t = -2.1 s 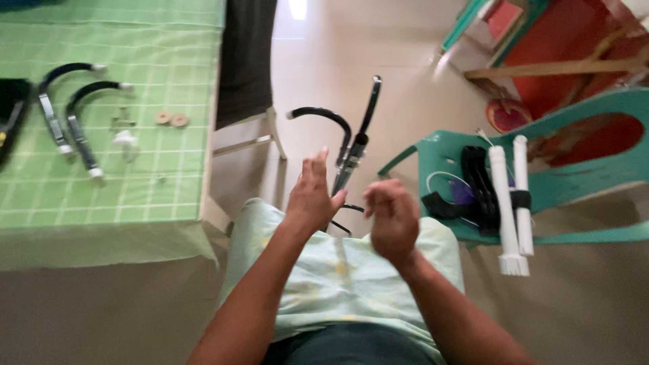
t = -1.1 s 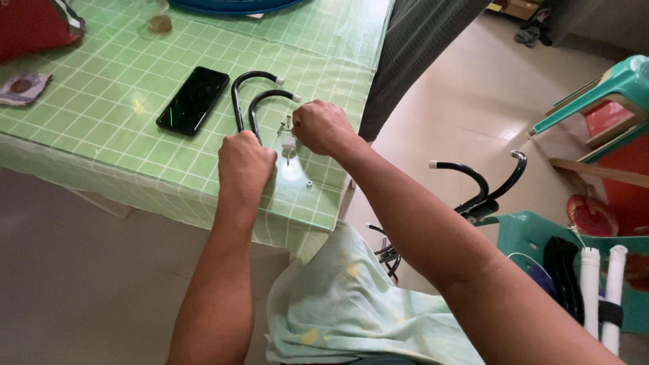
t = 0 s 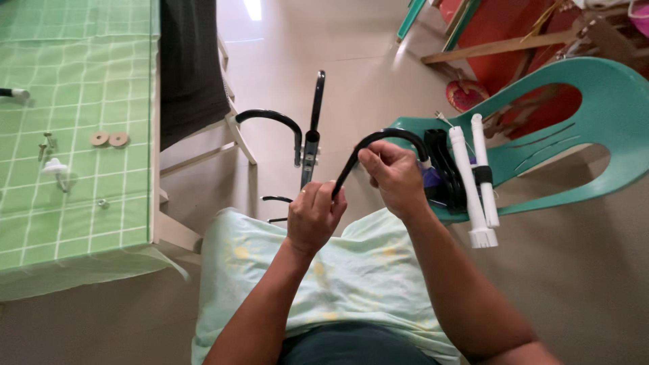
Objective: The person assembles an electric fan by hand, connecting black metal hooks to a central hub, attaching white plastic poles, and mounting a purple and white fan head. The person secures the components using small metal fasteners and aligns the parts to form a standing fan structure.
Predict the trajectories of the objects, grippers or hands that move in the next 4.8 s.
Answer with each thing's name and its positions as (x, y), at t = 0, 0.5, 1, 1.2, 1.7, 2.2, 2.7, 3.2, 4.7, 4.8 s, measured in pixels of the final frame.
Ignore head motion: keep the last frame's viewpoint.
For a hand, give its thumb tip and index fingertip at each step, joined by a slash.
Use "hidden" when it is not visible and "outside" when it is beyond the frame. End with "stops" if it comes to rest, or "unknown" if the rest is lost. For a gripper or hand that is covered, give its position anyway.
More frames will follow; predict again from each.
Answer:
black metal stand pole with hooks: (309, 157) (321, 155) (330, 155) (332, 154) (333, 154) (336, 152) (336, 152) (336, 153) (316, 158) (310, 153)
curved black hook with white tips: (365, 142) (366, 125) (361, 114) (364, 113) (360, 114) (365, 119) (365, 118) (365, 122) (356, 134) (356, 134)
silver L-shaped hex key: hidden hidden hidden hidden hidden hidden hidden (369, 154) (320, 214) (285, 213)
left hand: (341, 189)/(334, 185) (338, 169)/(318, 124) (351, 161)/(341, 142) (352, 157)/(337, 147) (349, 156)/(344, 142) (351, 156)/(343, 145) (351, 157)/(343, 147) (349, 158)/(343, 147) (318, 170)/(303, 138) (286, 177)/(274, 153)
right hand: (362, 151)/(360, 155) (358, 132)/(356, 130) (347, 131)/(347, 127) (348, 129)/(348, 125) (362, 144)/(353, 136) (358, 146)/(353, 146) (353, 144)/(352, 149) (352, 156)/(359, 140) (302, 210)/(306, 204) (266, 210)/(268, 204)

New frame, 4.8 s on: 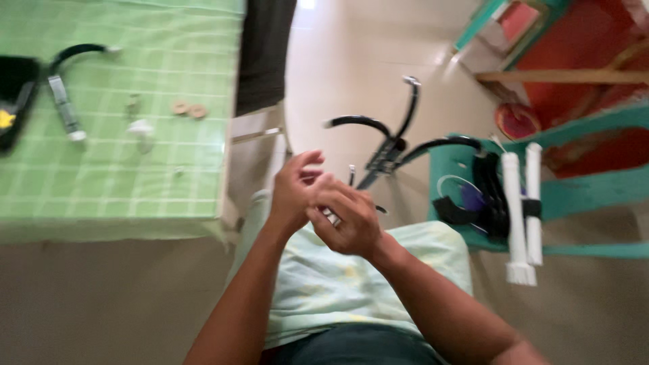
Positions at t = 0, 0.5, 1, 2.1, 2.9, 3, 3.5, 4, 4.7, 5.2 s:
black metal stand pole with hooks: (377, 165) (377, 165) (377, 165) (406, 170) (405, 164) (404, 165) (401, 165) (401, 163) (395, 162) (396, 164)
curved black hook with white tips: (428, 146) (428, 146) (428, 146) (441, 145) (440, 138) (438, 138) (438, 136) (436, 135) stops
small metal screw: (135, 101) (135, 101) (149, 100) (418, 174) (407, 167) (407, 168) (406, 165) (405, 166) hidden hidden
silver L-shaped hex key: (331, 216) hidden hidden hidden hidden hidden hidden hidden (413, 188) (414, 170)
left hand: (329, 176)/(321, 150) (177, 151)/(174, 145) (177, 155)/(176, 151) (399, 176)/(397, 136) (398, 167)/(395, 154) (398, 167)/(395, 153) (397, 166)/(395, 153) (399, 167)/(395, 152) (395, 163)/(392, 149) (398, 170)/(395, 150)
right hand: (312, 209)/(316, 203) (178, 99)/(156, 85) (171, 97)/(176, 94) (402, 178)/(407, 175) (404, 164)/(388, 180) (411, 165)/(393, 174) (397, 164)/(393, 180) (393, 170)/(388, 171) (429, 179)/(414, 180) (422, 169)/(416, 164)

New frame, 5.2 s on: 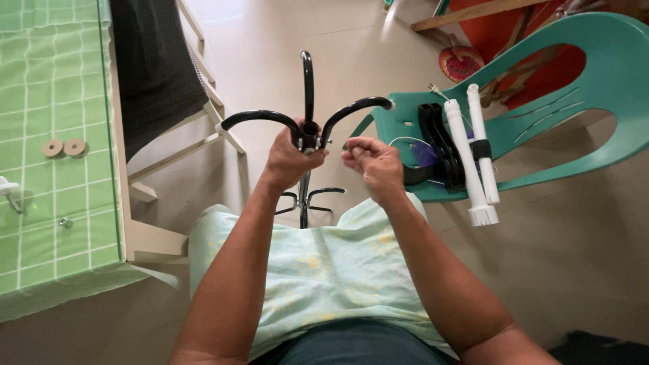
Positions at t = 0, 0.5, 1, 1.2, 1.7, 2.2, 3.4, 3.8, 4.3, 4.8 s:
silver L-shaped hex key: (348, 149) (350, 140) (346, 137) (345, 138) (343, 146) (343, 148) (336, 131) (337, 135) (336, 150) (333, 135)
right hand: (355, 146)/(349, 142) (346, 141)/(345, 134) (339, 139)/(345, 133) (339, 139)/(344, 134) (335, 140)/(341, 140) (337, 143)/(340, 143) (332, 132)/(344, 110) (336, 117)/(331, 118) (336, 169)/(340, 158) (331, 114)/(328, 112)

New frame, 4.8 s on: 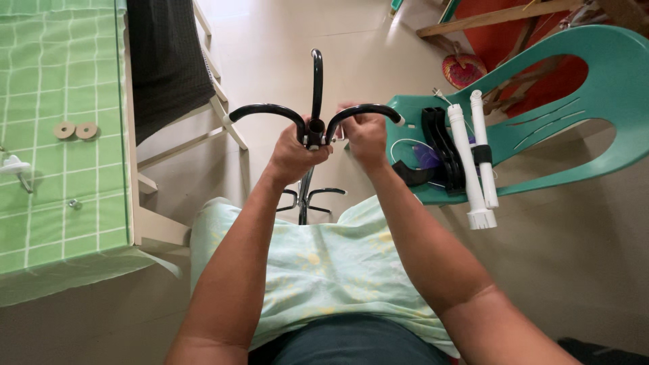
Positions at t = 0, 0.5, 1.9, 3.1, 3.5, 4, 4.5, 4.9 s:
silver L-shaped hex key: (342, 133) (344, 149) (342, 135) (340, 137) (337, 148) (337, 146) (343, 148) (348, 153)
left hand: (330, 151)/(324, 137) (331, 151)/(322, 138) (331, 154)/(322, 140) (331, 154)/(322, 141) (331, 154)/(321, 144) (332, 152)/(320, 141) (333, 154)/(322, 141) (331, 166)/(321, 148)
right hand: (341, 112)/(338, 110) (344, 171)/(345, 167) (340, 114)/(340, 111) (343, 120)/(339, 129) (335, 144)/(340, 148) (336, 146)/(336, 151) (338, 147)/(340, 149) (346, 155)/(346, 152)

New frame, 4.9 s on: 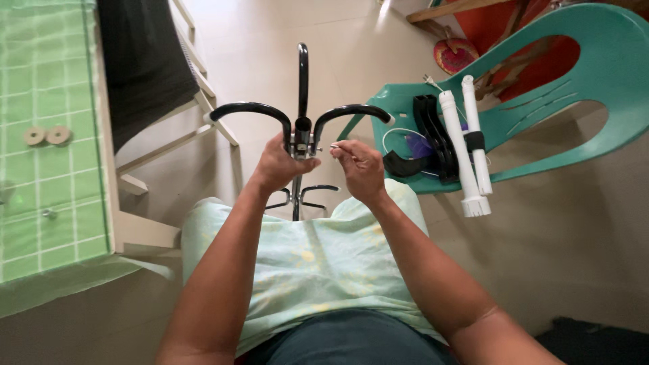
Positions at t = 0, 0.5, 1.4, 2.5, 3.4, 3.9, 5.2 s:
silver L-shaped hex key: (336, 148) (334, 154) (326, 153) (325, 149) (326, 153) (322, 143) (323, 156)
right hand: (334, 150)/(334, 147) (329, 151)/(329, 148) (320, 171)/(323, 158) (330, 147)/(332, 156) (328, 160)/(329, 161) (326, 139)/(320, 138) (326, 177)/(323, 170)

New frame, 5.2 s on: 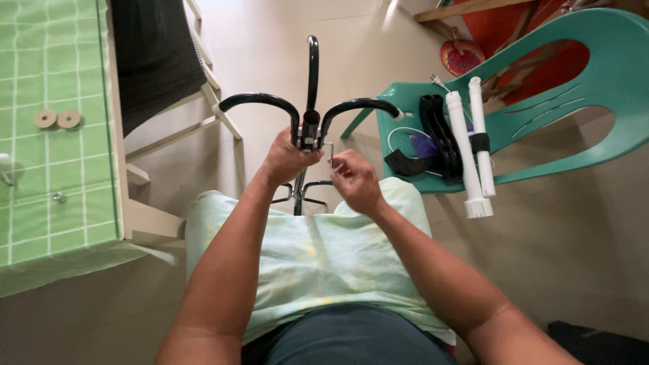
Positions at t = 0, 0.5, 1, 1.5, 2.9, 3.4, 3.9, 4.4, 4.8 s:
black metal stand pole with hooks: (308, 142) (307, 142) (306, 145) (305, 144) (306, 143) (299, 131) (280, 154) stops
curved black hook with white tips: (342, 106) (340, 107) (338, 109) (338, 110) (338, 102) (289, 148) (276, 159) stops
silver L-shaped hex key: (332, 151) (331, 140) (329, 152) (330, 156) (349, 133) (351, 150) hidden hidden hidden
left hand: (322, 154)/(315, 145) (321, 154)/(318, 143) (321, 155)/(314, 145) (320, 157)/(314, 150) (320, 151)/(309, 138) (317, 130)/(295, 125) (275, 194)/(262, 172) outside (10, 159)/(6, 171)
right hand: (334, 172)/(332, 166) (330, 128)/(346, 121) (335, 166)/(327, 165) (323, 175)/(333, 153) (354, 107)/(347, 127) (354, 124)/(351, 141) (297, 214)/(293, 222) (43, 137)/(65, 128) (54, 132)/(60, 125)

